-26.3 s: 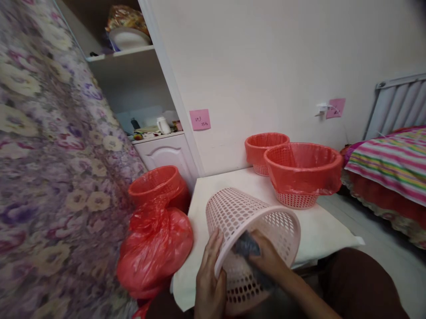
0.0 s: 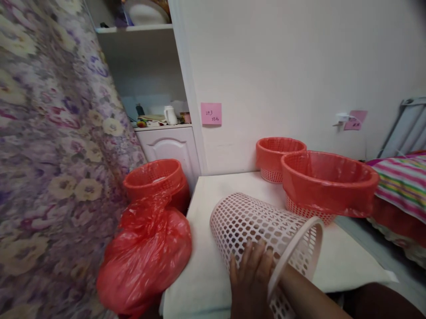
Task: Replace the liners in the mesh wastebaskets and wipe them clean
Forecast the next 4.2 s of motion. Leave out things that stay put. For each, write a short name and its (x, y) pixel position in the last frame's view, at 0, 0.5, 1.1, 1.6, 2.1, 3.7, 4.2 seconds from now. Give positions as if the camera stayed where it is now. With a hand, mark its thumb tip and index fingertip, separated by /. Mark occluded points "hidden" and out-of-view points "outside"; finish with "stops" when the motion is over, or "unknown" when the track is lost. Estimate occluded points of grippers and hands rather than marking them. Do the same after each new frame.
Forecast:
pale pink mesh wastebasket: (265, 243) (266, 244) (271, 245) (272, 248) (272, 246) (255, 227) (265, 243)
blue-gray cleaning cloth: hidden hidden (280, 313) (281, 258) (304, 318) (294, 253) (328, 235)
left hand: (263, 286)/(271, 256) (263, 293)/(266, 253) (257, 289)/(267, 246) (256, 291)/(272, 244) (254, 291)/(269, 250) (249, 279)/(261, 247) (244, 276)/(254, 250)

